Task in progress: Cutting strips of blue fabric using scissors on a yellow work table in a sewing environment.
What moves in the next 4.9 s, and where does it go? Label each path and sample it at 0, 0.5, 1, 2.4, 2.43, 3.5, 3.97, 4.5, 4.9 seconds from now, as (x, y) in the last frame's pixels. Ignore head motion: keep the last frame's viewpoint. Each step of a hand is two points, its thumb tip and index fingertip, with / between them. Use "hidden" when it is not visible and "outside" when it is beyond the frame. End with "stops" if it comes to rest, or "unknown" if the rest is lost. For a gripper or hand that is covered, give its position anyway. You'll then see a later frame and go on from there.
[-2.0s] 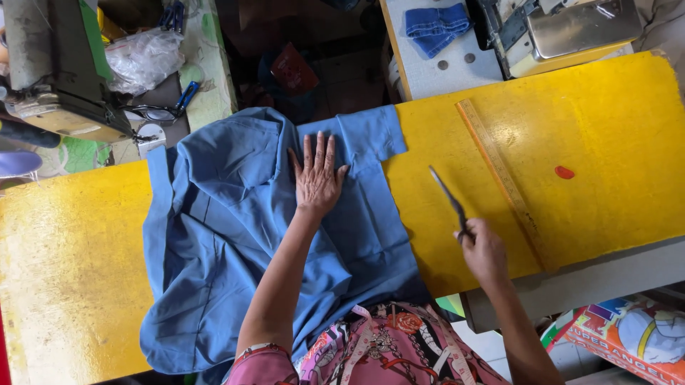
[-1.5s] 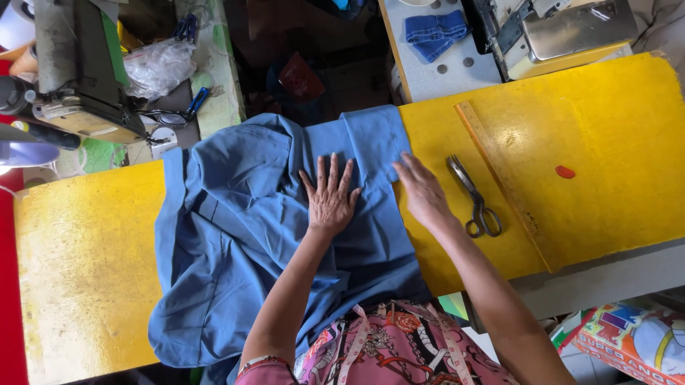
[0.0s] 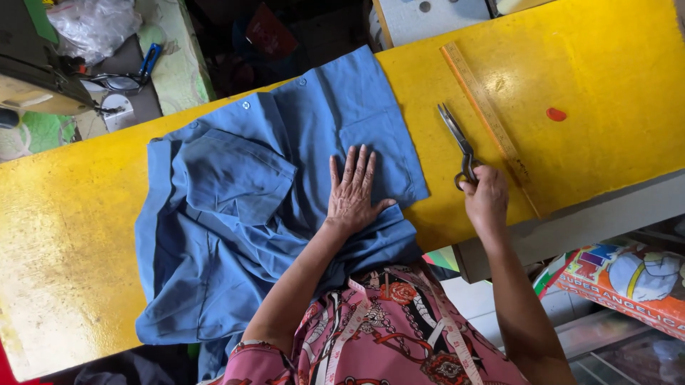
metal tailor scissors: (466, 153) (447, 226) (423, 252) (408, 234) (408, 233) (408, 231) (407, 227) (404, 215) (403, 209)
right hand: (464, 184)/(478, 172) (444, 251)/(443, 255) (430, 273)/(440, 288) (401, 257)/(411, 268) (401, 257)/(411, 268) (403, 252)/(411, 263) (401, 248)/(413, 257) (403, 238)/(412, 246) (402, 230)/(415, 240)

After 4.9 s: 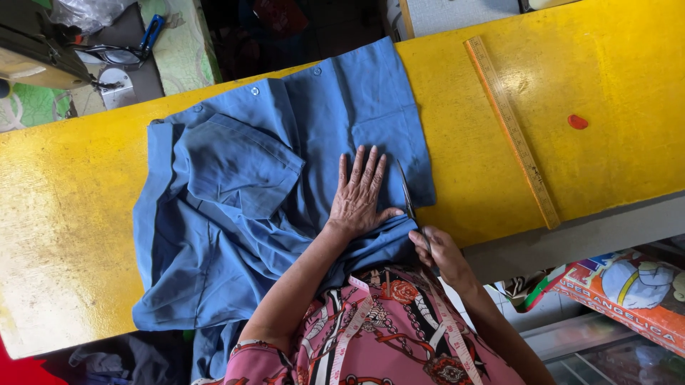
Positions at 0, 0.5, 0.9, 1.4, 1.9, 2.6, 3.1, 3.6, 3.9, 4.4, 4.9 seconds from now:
metal tailor scissors: (413, 214) (411, 211) (411, 210) (409, 205) (409, 204) (407, 196) (405, 186) (405, 188) (405, 178) (402, 171) (399, 168)
right hand: (409, 234)/(421, 245) (407, 230)/(420, 239) (407, 229)/(420, 239) (402, 224)/(413, 231) (406, 221)/(413, 228) (404, 217)/(411, 222) (403, 207)/(407, 213) (403, 209)/(409, 215) (403, 199)/(408, 207) (399, 191)/(406, 203) (395, 187)/(404, 199)

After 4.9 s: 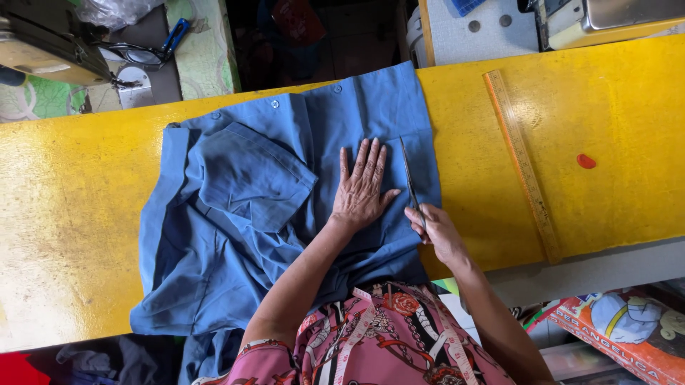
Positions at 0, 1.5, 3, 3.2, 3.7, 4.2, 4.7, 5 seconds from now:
metal tailor scissors: (411, 190) (409, 178) (407, 154) (405, 150) (406, 152) (405, 143) (410, 162) (414, 186)
right hand: (406, 210)/(412, 221) (404, 198)/(412, 207) (403, 174)/(411, 185) (402, 168)/(411, 182) (401, 174)/(408, 180) (400, 162)/(408, 173) (403, 182)/(410, 189) (410, 206)/(416, 214)

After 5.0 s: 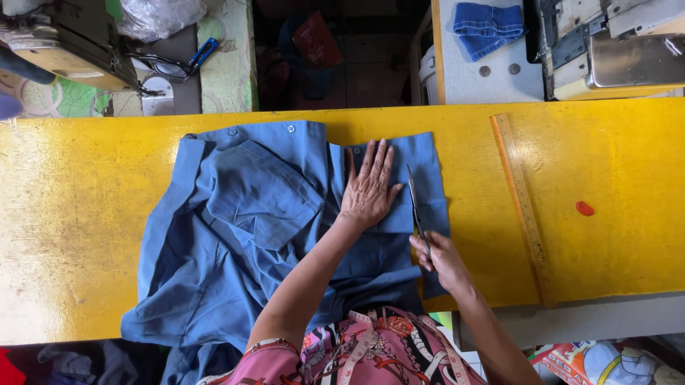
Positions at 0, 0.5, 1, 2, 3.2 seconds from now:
metal tailor scissors: (416, 216) (415, 205) (414, 196) (413, 191) (411, 178)
right hand: (411, 236)/(416, 244) (409, 224)/(418, 236) (408, 215)/(415, 227) (406, 210)/(414, 218) (403, 195)/(411, 205)

